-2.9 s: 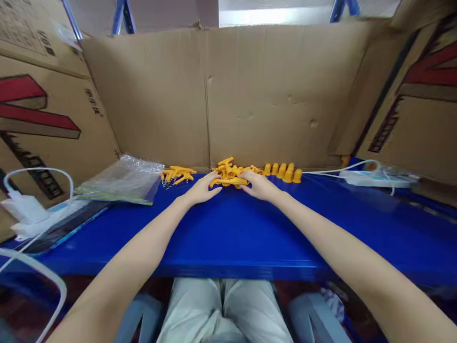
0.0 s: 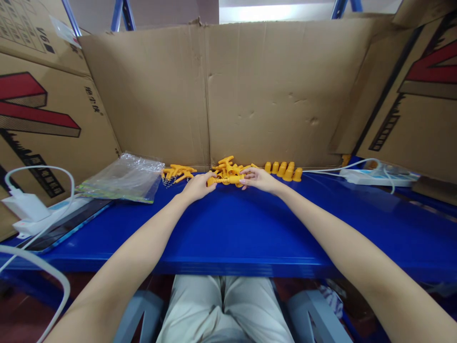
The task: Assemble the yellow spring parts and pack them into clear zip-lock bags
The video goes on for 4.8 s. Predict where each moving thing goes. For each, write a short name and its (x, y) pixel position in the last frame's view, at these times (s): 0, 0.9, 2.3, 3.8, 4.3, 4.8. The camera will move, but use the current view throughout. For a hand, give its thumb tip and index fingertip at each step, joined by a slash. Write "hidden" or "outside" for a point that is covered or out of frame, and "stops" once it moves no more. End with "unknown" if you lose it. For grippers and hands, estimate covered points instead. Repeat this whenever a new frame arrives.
right hand: (239, 182)/(240, 176) (239, 175)/(244, 182) (240, 182)/(238, 173) (239, 175)/(242, 185) (240, 170)/(241, 184) (240, 180)/(238, 179)

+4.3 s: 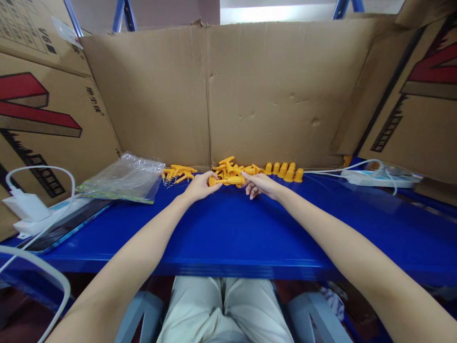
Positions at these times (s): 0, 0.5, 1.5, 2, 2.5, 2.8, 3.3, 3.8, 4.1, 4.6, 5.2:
yellow T-handle corkscrew: (216, 181) (216, 181) (216, 182) (216, 182) (224, 154) (220, 151) (222, 162) stops
yellow flared plastic sleeve: (234, 179) (234, 180) (234, 181) (234, 181) (240, 152) (233, 153) hidden hidden hidden hidden hidden
left hand: (221, 185)/(217, 181) (221, 185)/(217, 182) (221, 185)/(217, 182) (222, 185)/(217, 182) (217, 181)/(217, 175) (217, 185)/(216, 189) stops
right hand: (241, 171)/(242, 185) (241, 180)/(238, 180) (241, 182)/(238, 177) (241, 181)/(240, 180) (242, 153)/(246, 148) (229, 155)/(228, 146) (219, 177)/(219, 173) (218, 179)/(217, 172) (219, 172)/(218, 166) (272, 162)/(267, 154) (274, 168)/(270, 167)

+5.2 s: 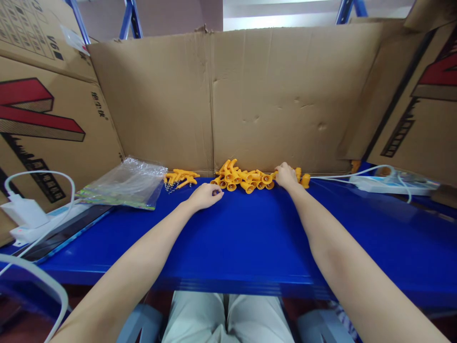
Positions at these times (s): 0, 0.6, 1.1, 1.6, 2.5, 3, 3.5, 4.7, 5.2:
yellow T-handle corkscrew: hidden hidden hidden hidden (188, 176) (195, 170) (201, 172) (206, 177) (216, 188)
yellow flared plastic sleeve: (276, 174) (276, 177) (279, 177) (281, 180) (280, 180) (281, 178) (258, 163) (234, 190) (236, 189)
left hand: (221, 194)/(221, 197) (221, 194)/(222, 197) (221, 194)/(222, 197) (222, 194)/(221, 197) (190, 189)/(193, 188) (198, 174)/(192, 170) (206, 173)/(202, 179) (208, 172)/(208, 178) (217, 195)/(220, 177)
right hand: (279, 173)/(275, 171) (273, 178)/(277, 175) (274, 181)/(280, 173) (276, 186)/(281, 177) (275, 186)/(277, 179) (277, 182)/(282, 178) (253, 167)/(256, 162) (231, 195)/(232, 192) (234, 193)/(231, 189)

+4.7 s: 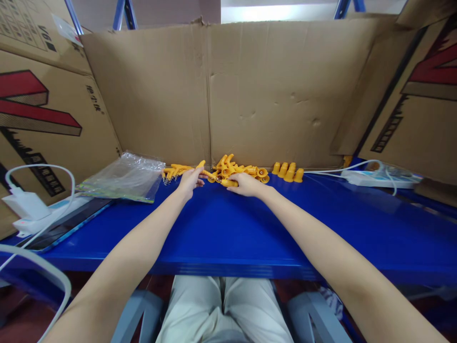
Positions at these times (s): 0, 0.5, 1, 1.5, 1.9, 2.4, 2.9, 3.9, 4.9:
yellow T-handle corkscrew: (204, 171) (213, 182) (211, 180) (212, 181) stops
left hand: (206, 167)/(205, 172) (214, 188)/(217, 172) (212, 184)/(214, 175) (212, 185)/(213, 181) (212, 187)/(212, 182) (215, 187)/(211, 182) (215, 186)/(211, 182) (218, 186)/(214, 181) (219, 186)/(215, 179)
right hand: (228, 189)/(229, 186) (230, 187)/(228, 183) (234, 183)/(232, 175) (234, 181)/(234, 175) (233, 172)/(238, 183) (232, 182)/(232, 177) (233, 185)/(234, 180) (233, 186)/(233, 183) (230, 185)/(231, 187)

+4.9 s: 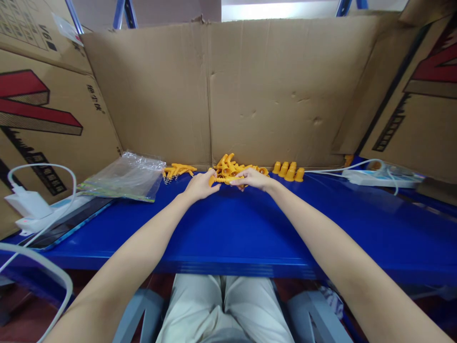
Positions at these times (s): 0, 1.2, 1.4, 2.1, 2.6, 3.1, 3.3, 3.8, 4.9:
yellow T-handle corkscrew: (216, 179) (217, 180) (216, 180) (216, 181) (226, 151) (210, 157) (213, 167) stops
yellow flared plastic sleeve: (234, 180) (236, 182) (236, 182) (234, 180) (243, 157) (228, 166) (223, 169) (212, 176) (212, 176)
left hand: (220, 185)/(216, 178) (222, 185)/(217, 178) (221, 186)/(217, 179) (220, 186)/(216, 180) (216, 183)/(216, 175) (216, 187)/(216, 189) stops
right hand: (230, 184)/(232, 186) (230, 177)/(233, 180) (230, 177)/(231, 180) (234, 177)/(233, 180) (244, 155)/(243, 155) (216, 163)/(212, 162) (216, 170)/(214, 170) (237, 162)/(236, 156) (282, 175)/(279, 173)

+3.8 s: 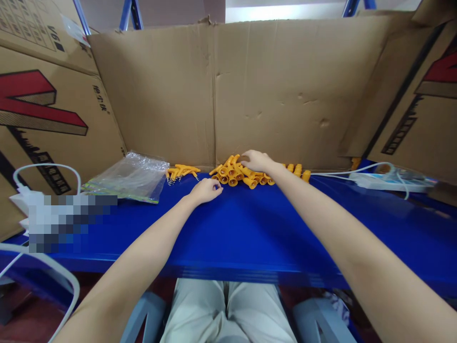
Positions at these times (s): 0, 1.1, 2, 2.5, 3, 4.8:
yellow T-handle corkscrew: (189, 170) (189, 170) (189, 170) (189, 170) (191, 170) (222, 179)
left hand: (221, 189)/(221, 191) (221, 190)/(221, 193) (221, 190)/(221, 193) (222, 191)/(221, 193) (194, 174)/(196, 172) (220, 169)/(219, 168)
right hand: (241, 164)/(240, 158) (288, 177)/(284, 175) (284, 178)/(283, 172) (277, 184)/(282, 184) stops

